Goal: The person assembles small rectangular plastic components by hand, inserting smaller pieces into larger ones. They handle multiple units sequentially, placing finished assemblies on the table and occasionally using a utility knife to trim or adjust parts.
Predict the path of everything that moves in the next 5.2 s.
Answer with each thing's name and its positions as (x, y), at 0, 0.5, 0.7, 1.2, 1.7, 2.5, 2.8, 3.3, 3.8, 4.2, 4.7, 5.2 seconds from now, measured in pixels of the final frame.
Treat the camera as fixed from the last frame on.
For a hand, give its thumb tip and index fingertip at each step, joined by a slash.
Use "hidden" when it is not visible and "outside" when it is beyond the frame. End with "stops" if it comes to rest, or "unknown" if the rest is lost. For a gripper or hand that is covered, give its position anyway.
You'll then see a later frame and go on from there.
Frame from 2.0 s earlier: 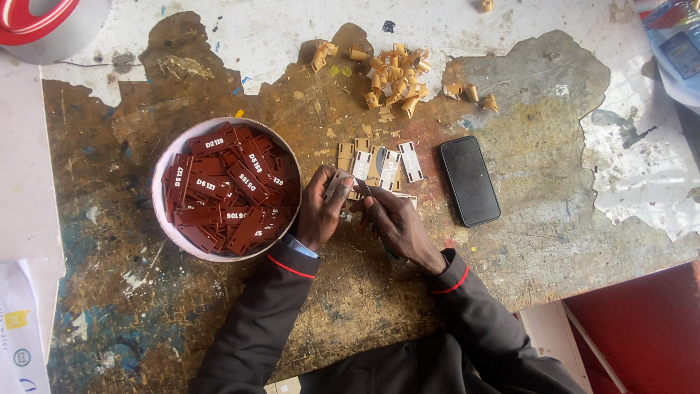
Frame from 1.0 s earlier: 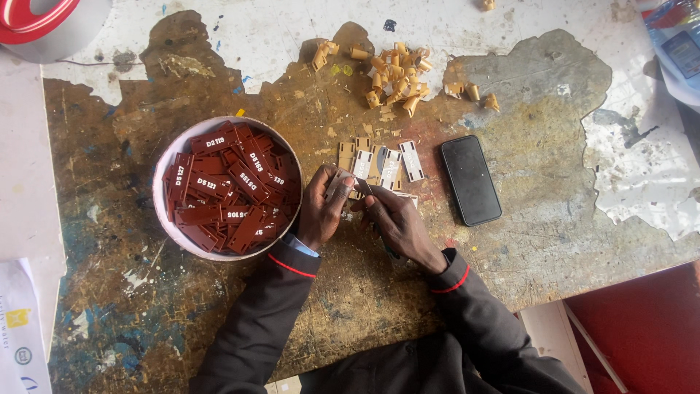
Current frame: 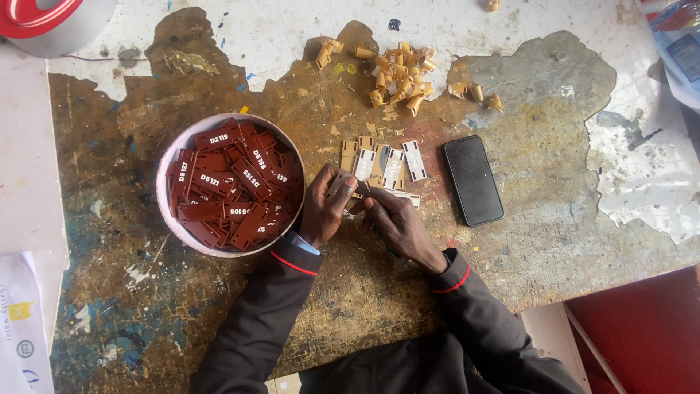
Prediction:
small red plastic number tag: (342, 186) (344, 186) (346, 185) (350, 184) (350, 182) (361, 199) (362, 202) (365, 199) (363, 189) (363, 193) (360, 190) (351, 185)
green-handled utility knife: (376, 213) (373, 207) (374, 205) (376, 209) (382, 205) (391, 200) (390, 199) hidden hidden hidden hidden (409, 241)
tan backing paper strip: hidden hidden hidden hidden hidden hidden hidden (373, 201) (374, 191) (377, 194) (376, 194) (396, 205)
left hand: (353, 178)/(350, 185) (352, 180)/(353, 170) (353, 182)/(356, 170) (348, 188)/(351, 168) (350, 183)/(360, 167) (357, 190)/(377, 176) (363, 193)/(378, 175) (361, 187)/(381, 173) (356, 180)/(372, 168) (356, 178)/(373, 168) (353, 177)/(370, 167) (343, 171)/(362, 160)
right hand: (368, 202)/(351, 186) (368, 203)/(352, 196) (368, 206)/(352, 201) (372, 211)/(357, 196) (377, 202)/(365, 187) (373, 197)/(383, 199) (374, 196)/(384, 205) (375, 202)/(384, 210) (369, 209)/(378, 215) (370, 215)/(378, 219) (370, 216)/(376, 219) (389, 216)/(393, 225)

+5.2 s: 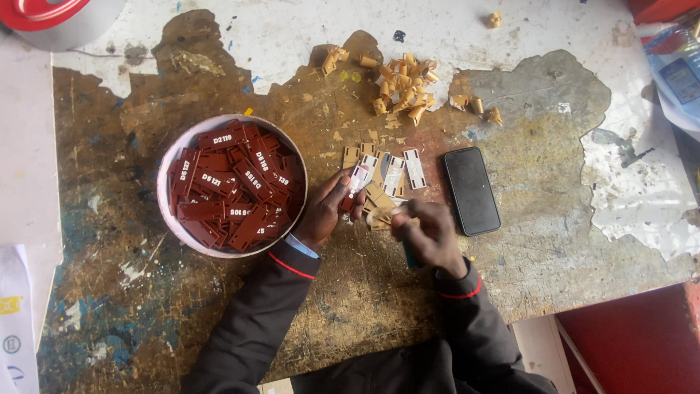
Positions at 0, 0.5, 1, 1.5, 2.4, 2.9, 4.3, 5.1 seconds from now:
green-handled utility knife: (410, 247) (414, 222) (430, 167) (431, 173) (394, 195) (395, 193) (396, 197) (401, 196)
tan backing paper strip: (398, 211) (401, 174) hidden hidden hidden hidden hidden hidden
left hand: (347, 176)/(366, 165) (348, 175)/(364, 166) (353, 179)/(368, 169) (350, 177)/(366, 166) (359, 191)/(360, 172) stops
right hand: (391, 221)/(395, 231) (405, 172)/(403, 193) (429, 126)/(444, 102) (426, 147)/(461, 118) (383, 205)/(376, 184) (382, 201)/(373, 180) (383, 203)/(371, 188) (386, 204)/(374, 183)

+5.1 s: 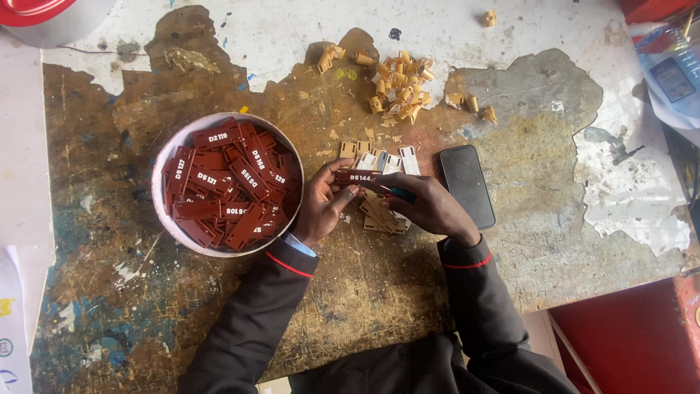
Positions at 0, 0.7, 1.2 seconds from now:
small red plastic number tag: (359, 177) (359, 202) (361, 190)
left hand: (356, 185)/(352, 157) (359, 203)/(370, 175) (358, 190)/(360, 169)

